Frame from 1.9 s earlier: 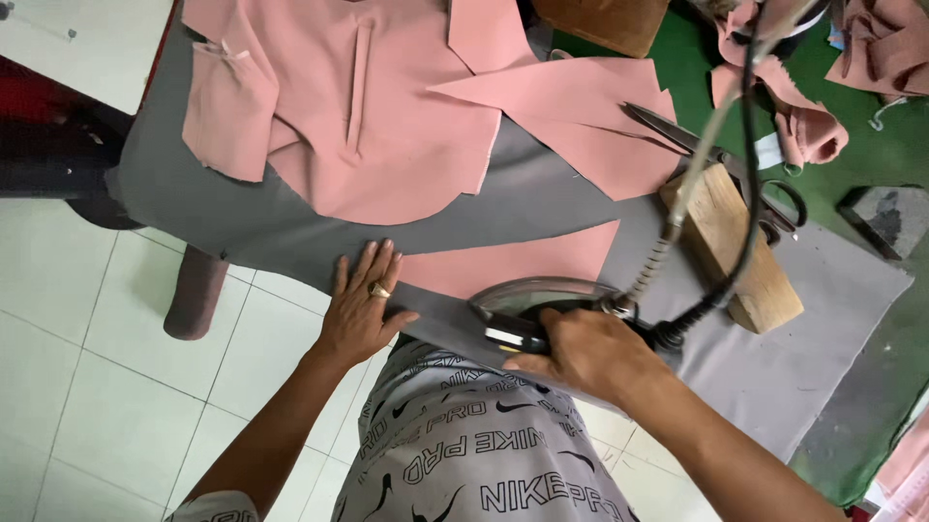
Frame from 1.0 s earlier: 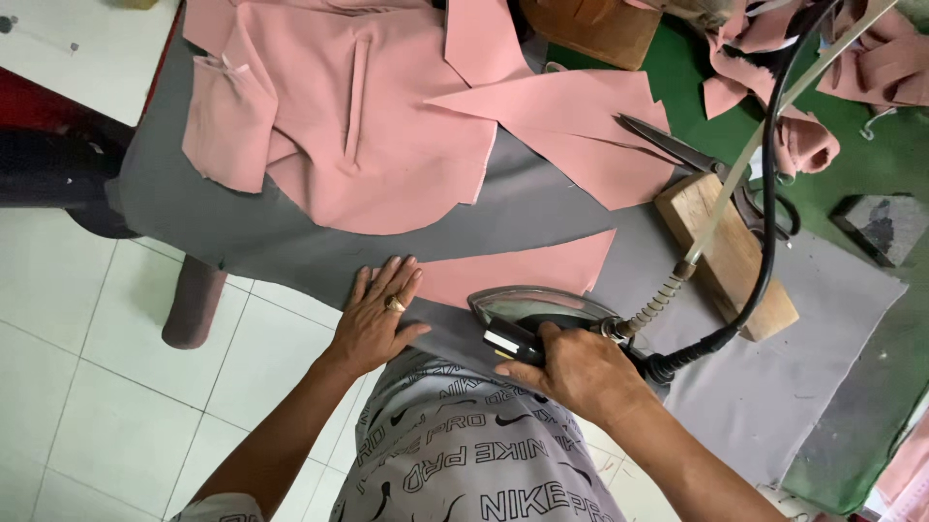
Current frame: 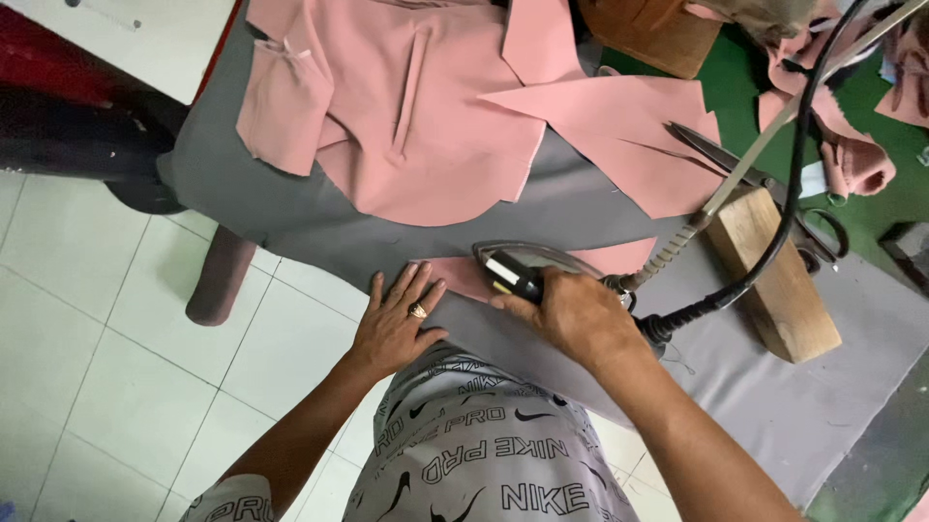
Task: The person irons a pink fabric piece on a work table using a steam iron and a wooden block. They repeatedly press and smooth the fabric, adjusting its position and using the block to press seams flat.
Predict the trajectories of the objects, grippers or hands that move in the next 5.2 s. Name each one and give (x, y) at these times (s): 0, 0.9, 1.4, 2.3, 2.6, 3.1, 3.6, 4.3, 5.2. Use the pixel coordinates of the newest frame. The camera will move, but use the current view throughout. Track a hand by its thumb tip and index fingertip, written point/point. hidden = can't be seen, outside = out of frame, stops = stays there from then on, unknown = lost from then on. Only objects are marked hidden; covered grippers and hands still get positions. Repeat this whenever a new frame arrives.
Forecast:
black steam iron: (560, 290) (545, 267) (549, 268) (507, 260) (492, 253) (528, 263) (557, 286) (560, 318) (503, 296)
left hand: (448, 332)/(445, 284) (458, 317)/(440, 274) (454, 313)/(437, 276) (385, 281)/(383, 273) (382, 284)/(377, 279) (447, 308)/(423, 258) (463, 319)/(448, 266) (462, 319)/(455, 269) (431, 322)/(414, 274)
right hand: (500, 299)/(545, 296) (497, 296)/(525, 276) (514, 289)/(527, 274) (476, 288)/(492, 276) (462, 283)/(478, 266) (493, 291)/(508, 276) (515, 311)/(529, 294) (519, 347)/(538, 332) (464, 315)/(481, 298)

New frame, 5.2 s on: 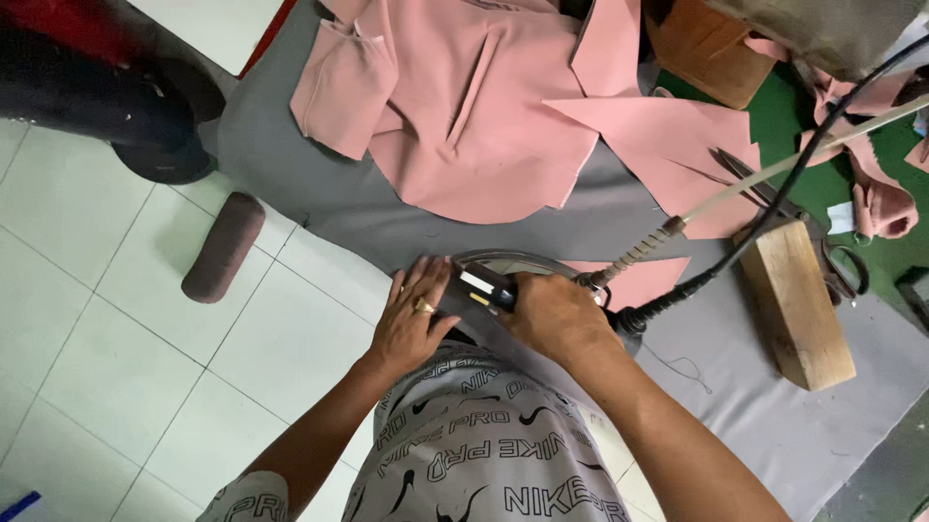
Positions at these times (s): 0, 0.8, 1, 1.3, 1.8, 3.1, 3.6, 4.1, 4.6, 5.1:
black steam iron: (543, 299) (628, 352) (634, 365) (658, 373) (654, 381) (650, 378) (661, 386) (651, 412) (674, 410) (663, 387)
small tapered pink fabric piece: (627, 278) (627, 278) (627, 278) (546, 290) (590, 296) (596, 297) (614, 300) (663, 319) (655, 309) (677, 302)
left hand: (460, 318)/(450, 268) (537, 288)/(538, 244) (651, 280)/(671, 271) (664, 295)/(660, 294) (667, 294)/(666, 299) (636, 311)/(637, 304) (641, 311)/(666, 304) (658, 315)/(668, 313) (649, 310)/(658, 306) (631, 294)/(643, 293)
right hand: (504, 313)/(519, 299) (599, 353)/(615, 351) (596, 358)/(616, 361) (617, 367)/(634, 369) (617, 363)/(635, 391) (618, 352)/(629, 385) (628, 359)/(635, 390) (626, 392)/(633, 424) (683, 398)/(674, 428) (669, 372)/(667, 397)

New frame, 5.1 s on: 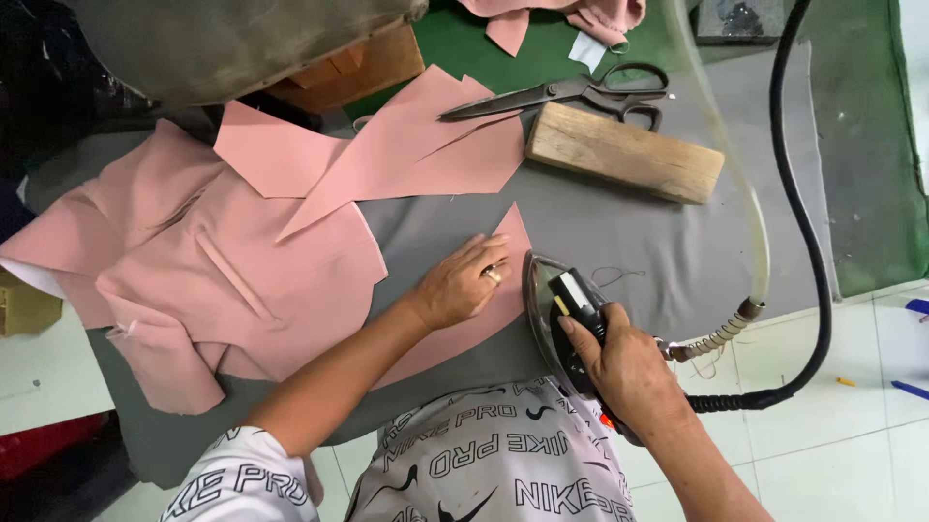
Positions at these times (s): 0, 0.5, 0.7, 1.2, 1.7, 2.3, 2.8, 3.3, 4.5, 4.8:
black steam iron: (581, 335) (570, 313) (561, 296) (556, 283) (550, 275) (536, 266) (513, 243) (522, 247) (476, 310) (480, 305)
left hand: (503, 275)/(510, 265) (503, 286)/(503, 240) (501, 290)/(494, 239) (498, 287)/(488, 241) (496, 287)/(488, 240) (489, 300)/(469, 253) (506, 331)/(471, 290) (540, 347)/(510, 303) (411, 394)/(356, 374) (435, 391)/(384, 363)
right hand: (567, 326)/(598, 331) (550, 299)/(583, 305) (545, 278)/(579, 289) (539, 263)/(573, 276) (533, 254)/(567, 270) (509, 258)/(546, 249) (467, 258)/(488, 230) (467, 290)/(487, 242) (466, 349)/(466, 328) (465, 338)/(471, 325)

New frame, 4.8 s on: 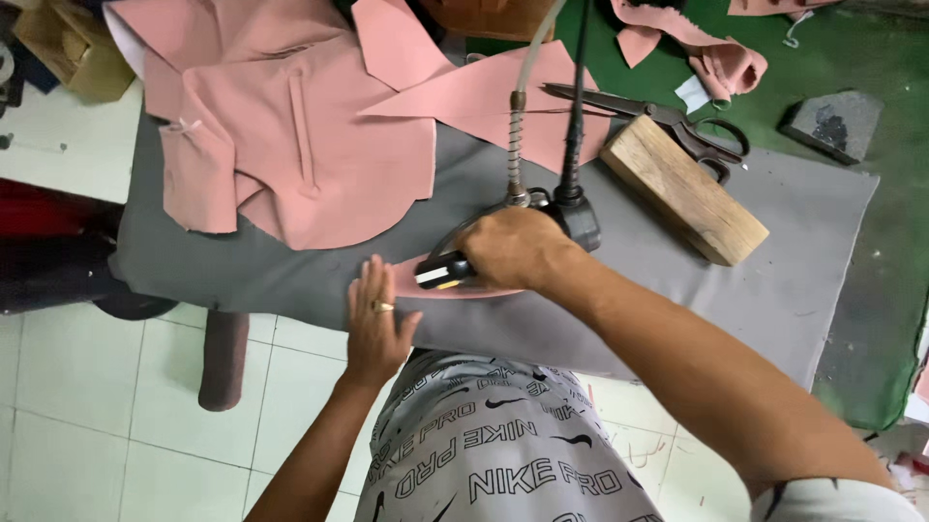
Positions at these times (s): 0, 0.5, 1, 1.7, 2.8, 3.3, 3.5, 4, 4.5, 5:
black steam iron: (504, 246) (555, 230) (606, 250) (555, 314) (578, 284) (610, 267) (617, 269) (624, 274) (619, 278) (624, 253)
wooden block: (684, 190) (684, 190) (684, 190) (684, 190) (504, 199) (516, 256) (523, 250) (524, 264) (483, 276) (480, 273)
left hand: (420, 311)/(389, 264) (435, 313)/(408, 267) (432, 308)/(412, 268) (477, 276)/(472, 230) (524, 211)/(527, 129) (542, 259)/(538, 207) (548, 256)/(538, 200) (546, 268)/(537, 215) (509, 281)/(503, 229) (502, 278)/(498, 229)
right hand: (477, 267)/(486, 261) (516, 235)/(530, 217) (584, 238)/(609, 227) (536, 297)/(569, 304) (546, 271)/(582, 281) (586, 235)/(624, 245) (596, 237)/(628, 254) (610, 241)/(627, 265) (608, 239)/(631, 262) (590, 235)/(624, 232)

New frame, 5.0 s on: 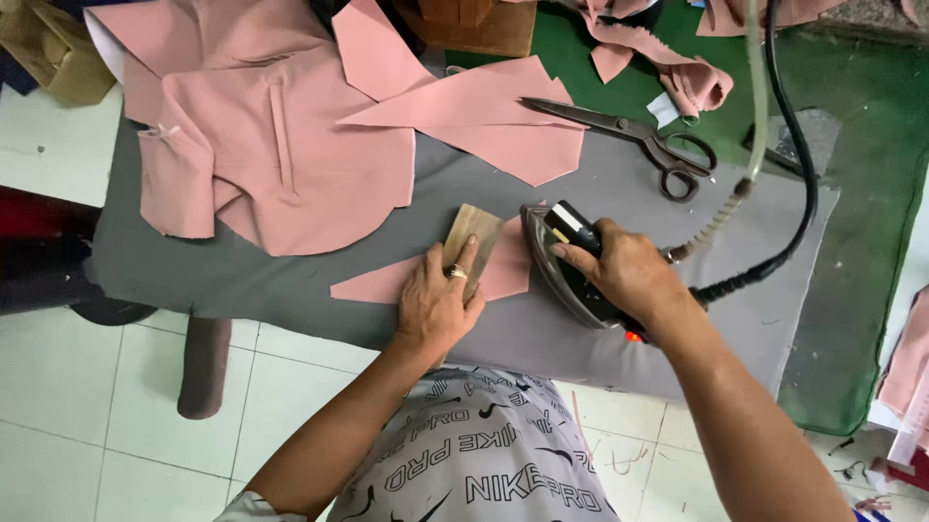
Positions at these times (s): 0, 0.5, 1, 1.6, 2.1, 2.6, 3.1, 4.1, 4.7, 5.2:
black steam iron: (592, 265) (588, 256) (583, 246) (577, 264) (565, 244) (539, 237) (549, 243) (616, 263) (643, 282) (552, 292)
wooden block: (456, 283) (424, 279) (424, 279) (426, 275) (417, 272) (381, 279) (380, 279) (463, 279) (462, 279) (428, 285)
left hand: (477, 288)/(472, 240) (509, 285)/(518, 272) (507, 300)/(520, 281) (457, 284)/(450, 243) (438, 286)/(426, 242) (401, 302)/(398, 256) (411, 296)/(398, 255) (490, 303)/(503, 272) (484, 303)/(499, 267) (451, 304)/(456, 266)
right hand: (558, 248)/(593, 245) (548, 241)/(579, 233) (545, 218)/(576, 220) (521, 259)/(554, 248) (497, 256)/(540, 237) (501, 277)/(516, 258) (514, 275)/(524, 255) (588, 241)/(616, 234) (620, 259)/(632, 274) (537, 253)/(558, 270)

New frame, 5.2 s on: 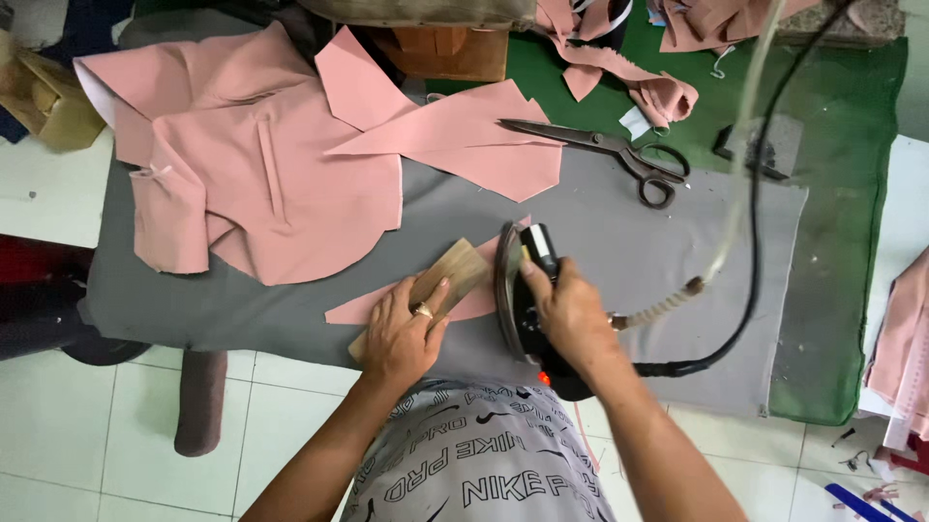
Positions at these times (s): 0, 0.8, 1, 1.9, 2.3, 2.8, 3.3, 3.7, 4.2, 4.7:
black steam iron: (541, 302) (542, 288) (529, 292) (498, 312) (507, 320) (547, 268) (567, 254) (630, 283) (662, 325) (654, 324)
wooden block: (421, 303) (375, 305) (354, 309) (341, 311) (341, 311) (376, 314) (441, 309) (479, 284) (497, 261) (450, 291)
left hand: (444, 320)/(446, 283) (402, 321)/(400, 283) (382, 322)/(377, 285) (369, 322)/(360, 283) (370, 322)/(364, 285) (404, 334)/(410, 300) (459, 332)/(477, 311) (498, 306)/(517, 277) (519, 280)/(533, 243) (474, 313)/(477, 270)
right hand: (524, 265)/(545, 280) (532, 245)/(553, 268) (498, 264)/(529, 278) (446, 333)/(475, 319) (460, 343)/(494, 335) (523, 279)/(531, 263) (547, 241)/(566, 232) (602, 264)/(630, 263) (648, 294)/(657, 313) (652, 303)/(645, 313)

